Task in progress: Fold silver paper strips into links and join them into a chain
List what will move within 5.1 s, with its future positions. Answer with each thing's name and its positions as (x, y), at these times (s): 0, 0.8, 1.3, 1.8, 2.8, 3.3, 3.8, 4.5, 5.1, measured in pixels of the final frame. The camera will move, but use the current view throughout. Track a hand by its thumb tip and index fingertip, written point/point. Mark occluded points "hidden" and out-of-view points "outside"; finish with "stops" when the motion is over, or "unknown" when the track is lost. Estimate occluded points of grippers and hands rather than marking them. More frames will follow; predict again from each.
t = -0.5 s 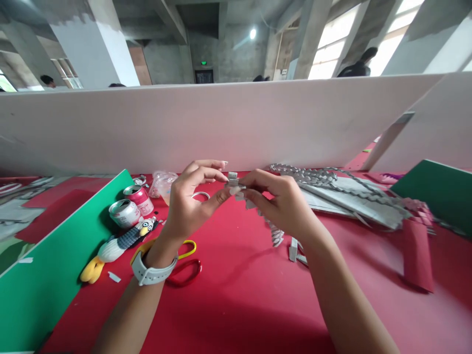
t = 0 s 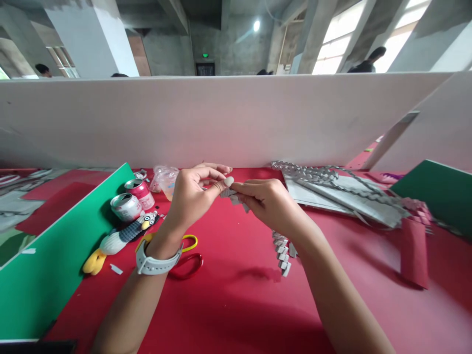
silver paper zigzag chain: (279, 240) (252, 229) (255, 238) (262, 240) (268, 244) (243, 270) (248, 265) (253, 261) (182, 282)
folded silver paper link: (229, 182) (245, 173) (245, 184) (246, 186) (255, 173) (308, 185) (272, 213) (298, 214) (279, 215)
left hand: (234, 179)/(229, 183) (243, 186)/(245, 177) (246, 192)/(241, 180) (248, 196)/(243, 185) (254, 172)/(256, 187) (249, 166)/(258, 189) (261, 225)/(254, 219) (292, 277)/(290, 290) (261, 238)/(260, 235)
right hand: (245, 193)/(228, 199) (250, 166)/(241, 169) (245, 177)/(250, 174) (247, 174)/(253, 182) (259, 173)/(262, 176) (308, 172)/(311, 167) (281, 220)/(273, 220) (291, 218)/(287, 217) (280, 218)/(277, 213)

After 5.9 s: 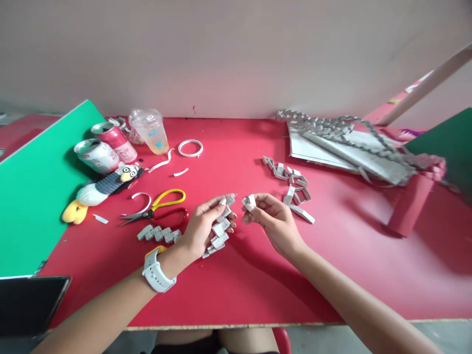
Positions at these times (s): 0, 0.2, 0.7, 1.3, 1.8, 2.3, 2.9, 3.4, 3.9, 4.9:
silver paper zigzag chain: (214, 239) (214, 240) (175, 190) (226, 188) (229, 193) (213, 196) (212, 203) (212, 204) (215, 204) (219, 207)
folded silver paper link: (249, 203) (248, 209) (246, 206) (357, 178) (299, 185) (219, 185) (219, 198) (220, 199) (222, 195) (239, 189)
left hand: (227, 202)/(231, 199) (225, 200)/(229, 197) (159, 139)/(164, 130) (285, 176)/(292, 163) (233, 179)/(229, 172) (209, 199)/(209, 185) (208, 199)/(205, 186) (208, 200)/(204, 187) (207, 200)/(203, 187) (205, 196)/(204, 181)
right hand: (248, 207)/(248, 203) (248, 208)/(244, 207) (246, 205)/(240, 203) (359, 172)/(351, 174) (296, 186)/(294, 179) (219, 187)/(217, 178) (218, 198)/(214, 194) (221, 201)/(222, 184) (226, 198)/(217, 193) (226, 194)/(227, 183)

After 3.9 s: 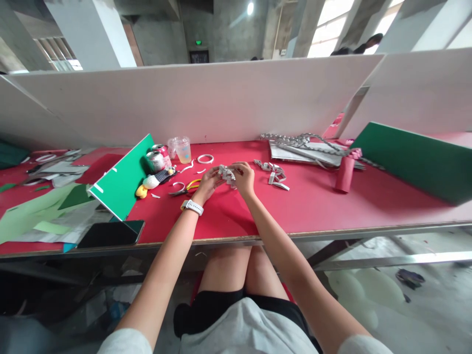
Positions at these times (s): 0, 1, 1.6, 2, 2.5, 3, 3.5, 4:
folded silver paper link: (232, 169) (241, 165) (230, 171) (229, 168) (228, 171) stops

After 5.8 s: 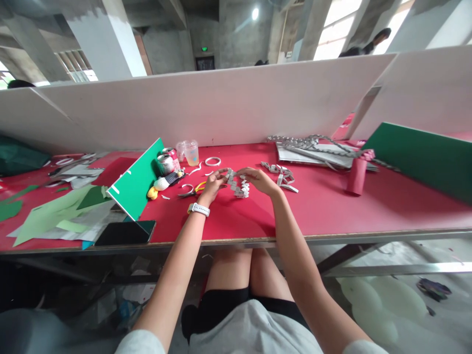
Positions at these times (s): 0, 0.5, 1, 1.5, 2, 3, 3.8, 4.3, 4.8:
silver paper zigzag chain: (238, 187) (239, 188) (239, 189) (239, 190) (239, 190) (239, 185) (239, 187) (237, 208) (233, 209)
left hand: (230, 177)/(229, 169) (233, 178)/(233, 171) (233, 178)/(233, 172) (233, 178)/(233, 172) (235, 179)/(235, 173) (239, 181)/(237, 172) (237, 176)/(236, 181) stops
right hand: (244, 177)/(235, 176) (238, 174)/(238, 176) (236, 175)/(239, 179) (239, 176)/(238, 178) (241, 179)/(239, 181) (240, 176)/(239, 176) (236, 172)/(243, 171) (236, 177)/(231, 168) (235, 175)/(228, 167)

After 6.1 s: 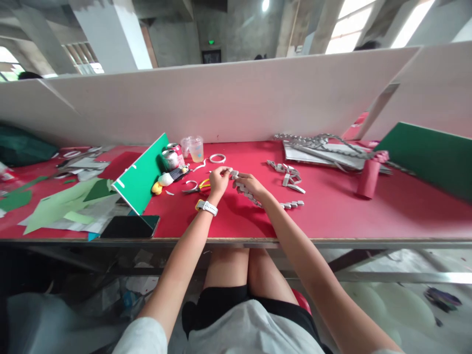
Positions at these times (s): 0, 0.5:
silver paper zigzag chain: (258, 203) (277, 206)
left hand: (232, 169)/(233, 172) (138, 215)/(139, 216)
right hand: (234, 179)/(231, 182) (241, 180)/(241, 173)

